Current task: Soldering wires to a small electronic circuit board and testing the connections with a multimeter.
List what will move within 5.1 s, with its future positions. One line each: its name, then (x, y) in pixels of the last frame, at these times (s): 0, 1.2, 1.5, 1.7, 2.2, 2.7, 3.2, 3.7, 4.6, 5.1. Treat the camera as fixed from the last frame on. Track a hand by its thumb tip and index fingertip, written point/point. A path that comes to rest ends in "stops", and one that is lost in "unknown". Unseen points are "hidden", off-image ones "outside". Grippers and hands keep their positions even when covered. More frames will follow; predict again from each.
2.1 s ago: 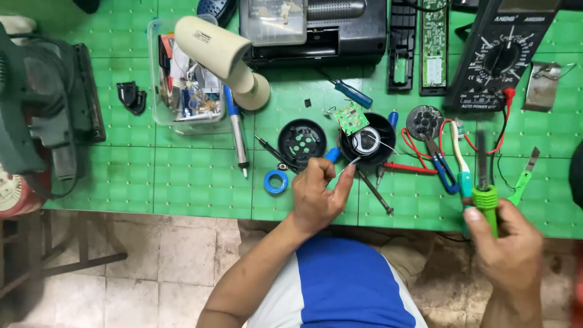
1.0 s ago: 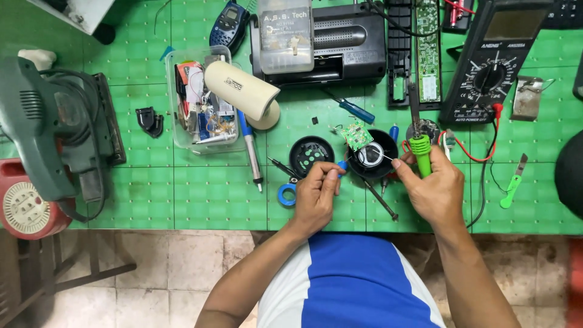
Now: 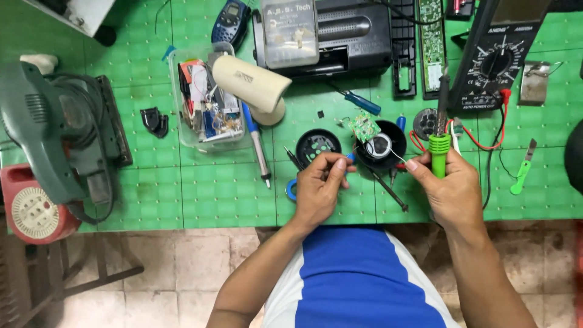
green-handled soldering iron: (440, 145) (428, 163) (425, 159) (426, 157) (447, 162) (427, 166) (437, 162) (436, 147) (469, 166) (466, 210)
short white wire: (397, 156) (394, 173) (394, 175) (394, 173) (391, 161) (391, 161) (396, 171) (401, 153) stops
thin solder wire: hidden hidden hidden hidden (387, 171) (382, 170) (377, 169) (372, 167) (391, 163) (402, 161)
left hand: (344, 162)/(350, 163) (391, 166)/(388, 160) (389, 165)/(385, 161) (391, 164)/(386, 160) (388, 177)/(387, 173) (389, 182)/(387, 179) (390, 179)/(384, 167) (363, 173)/(360, 165) (377, 168)/(375, 168) (395, 166)/(390, 169)
right hand: (410, 161)/(420, 162) (399, 175)/(412, 176) (397, 177)/(407, 176) (397, 175)/(407, 174) (409, 174)/(421, 169) (401, 174)/(409, 166) (412, 172)/(420, 168) (416, 160)/(425, 156) (461, 179)/(463, 180) (475, 221)/(475, 212)

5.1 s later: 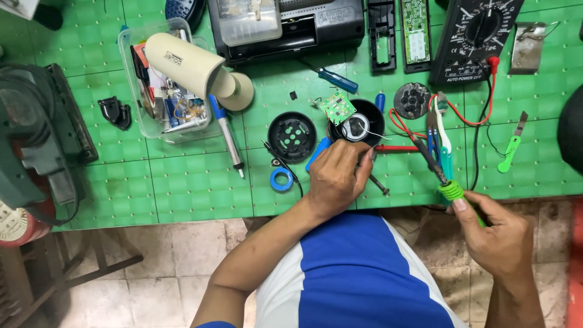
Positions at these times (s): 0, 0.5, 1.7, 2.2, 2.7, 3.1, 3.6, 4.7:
green-handled soldering iron: (451, 191) (445, 193) (440, 196) (439, 196) (439, 197) (439, 197) (443, 199) (562, 95)
thin solder wire: (377, 144) (381, 141) (384, 140) (383, 140) (383, 141) (383, 141) (378, 147) (333, 157)
left hand: (370, 149)/(365, 153) (373, 147)/(368, 151) (375, 150)/(370, 152) (374, 149)/(370, 151) (375, 150)/(370, 153) (375, 151)/(371, 153) (373, 153)/(368, 157) (321, 166)/(317, 163)
right hand: (460, 203)/(461, 193) (457, 201)/(447, 219) (454, 201)/(436, 216) (453, 201)/(445, 228) (454, 203)/(438, 220) (453, 204)/(445, 230) (457, 204)/(449, 231) (549, 110)/(554, 111)

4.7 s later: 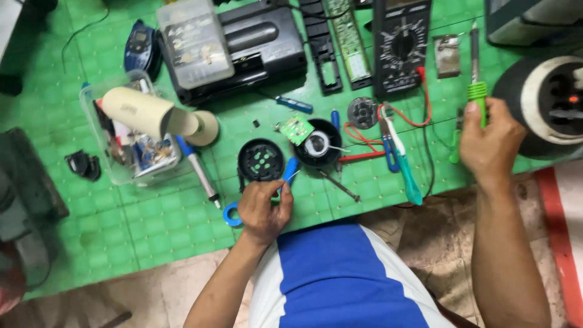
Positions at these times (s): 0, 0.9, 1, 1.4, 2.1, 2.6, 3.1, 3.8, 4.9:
green-handled soldering iron: (477, 92) (458, 85) (458, 86) stops
short white wire: (338, 149) (338, 149) (338, 149) (338, 149) (334, 148) (341, 171) (325, 171) (327, 169) (318, 175)
thin solder wire: (292, 176) (246, 151) (241, 152) (242, 148) (242, 140) (242, 140) (242, 140) (242, 140) hidden
left hand: (285, 186)/(281, 184) (243, 166)/(235, 157) (239, 165)/(229, 152) (233, 171)/(212, 144) (294, 194)/(293, 190) (335, 169)/(335, 167) (322, 167)/(320, 168) (323, 165)/(322, 165) (312, 172)/(311, 172)
right hand: (475, 105)/(480, 106) (452, 97)/(467, 91) (453, 98)/(467, 94) (456, 131)/(467, 126) (341, 151)/(345, 151) (345, 173)/(347, 173) (411, 50)/(418, 57) (404, 43)/(416, 58) (412, 52)/(416, 62)

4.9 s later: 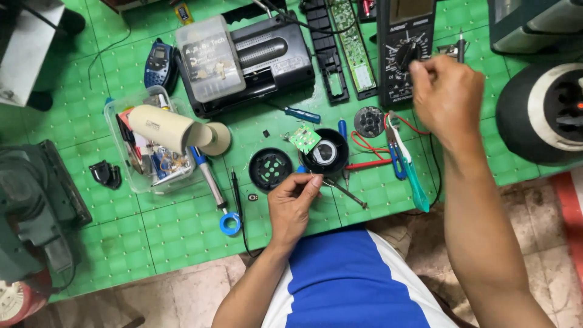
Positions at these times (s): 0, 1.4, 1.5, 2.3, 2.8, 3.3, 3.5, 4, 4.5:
short white wire: (325, 182) (304, 177) (302, 178) (303, 180) (302, 180) (314, 188) (339, 210) (389, 240) (340, 244)
red multimeter probe: (368, 164) (362, 181) (360, 180) (402, 202) (511, 191) (449, 197) (465, 188) (486, 148) (482, 143)
left hand: (319, 179)/(319, 179) (297, 174)/(297, 172) (297, 174)/(296, 173) (294, 174)/(294, 173) (294, 175)/(295, 176) (310, 185)/(309, 186) (332, 202)/(331, 200) (396, 235)/(392, 232) (340, 249)/(340, 245)
right hand: (415, 63)/(419, 72) (369, 186)/(362, 182) (370, 184)/(360, 180) (383, 198)/(369, 194) (504, 178)/(482, 170) (438, 197)/(449, 197) (445, 185)/(453, 204) (461, 138)/(454, 148) (456, 135)/(457, 147)

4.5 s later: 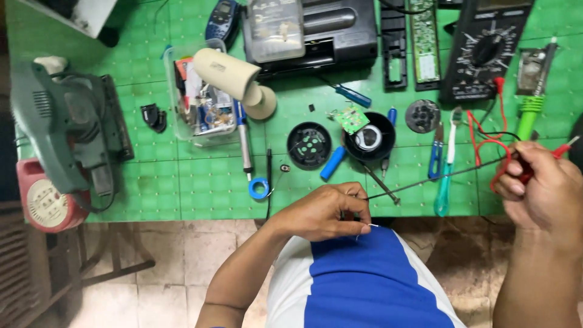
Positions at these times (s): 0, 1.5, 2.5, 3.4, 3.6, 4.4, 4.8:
short white wire: (370, 226) (339, 189) (256, 155) (261, 187) (266, 192) (271, 193) (276, 192)
red multimeter probe: (549, 158) (414, 205) (422, 196) (419, 193) (421, 195) (403, 196) (389, 203)
black multimeter probe: (270, 169) hidden hidden (254, 181) (263, 188) (269, 185) (271, 173)
left hand: (368, 231)/(368, 228) (333, 194)/(332, 195) (247, 157)/(248, 158) (257, 192)/(256, 194) (260, 197)/(263, 202) (272, 196)/(272, 197) (271, 183)/(273, 186)
right hand: (520, 144)/(518, 157) (388, 186)/(385, 179) (393, 175)/(393, 173) (391, 173)/(391, 171) (395, 177)/(394, 173) (387, 185)/(384, 182) (377, 203)/(375, 199)

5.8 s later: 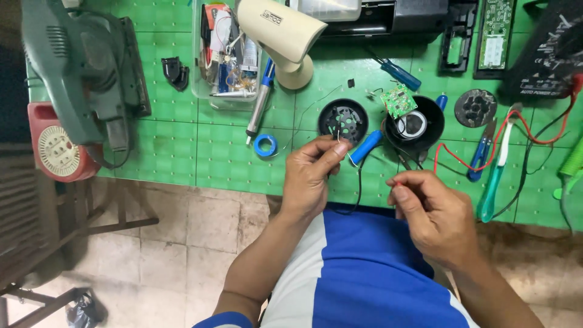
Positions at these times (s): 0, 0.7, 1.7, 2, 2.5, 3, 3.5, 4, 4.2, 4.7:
short white wire: (350, 157) (356, 160) (355, 155) (358, 155) (379, 157) (383, 159) (382, 161) (382, 161) (385, 161) (388, 165)
red multimeter probe: (398, 186) (379, 178) (380, 171) (382, 169) (406, 168) (409, 170) (408, 170) (409, 171) (411, 170) (414, 172)
black multimeter probe: (334, 136) (336, 137) (334, 135) (334, 135) (341, 140) (340, 154) (340, 158) (341, 157) (343, 157) (347, 158)
left hand: (345, 147)/(344, 146) (349, 149)/(351, 147) (341, 147)/(345, 146) (347, 149)/(349, 147) (345, 148)/(336, 110) (356, 150)/(366, 142) (362, 151)/(368, 151) (359, 150)/(364, 153) (360, 151)/(365, 155) (364, 152)/(370, 156)
right hand: (399, 187)/(392, 183) (369, 173)/(365, 167) (374, 171)/(366, 157) (377, 166)/(370, 160) (408, 169)/(402, 166) (409, 171)/(404, 165) (409, 173)/(405, 168) (408, 172)/(405, 166) (410, 172)/(407, 164) (413, 174)/(409, 166)

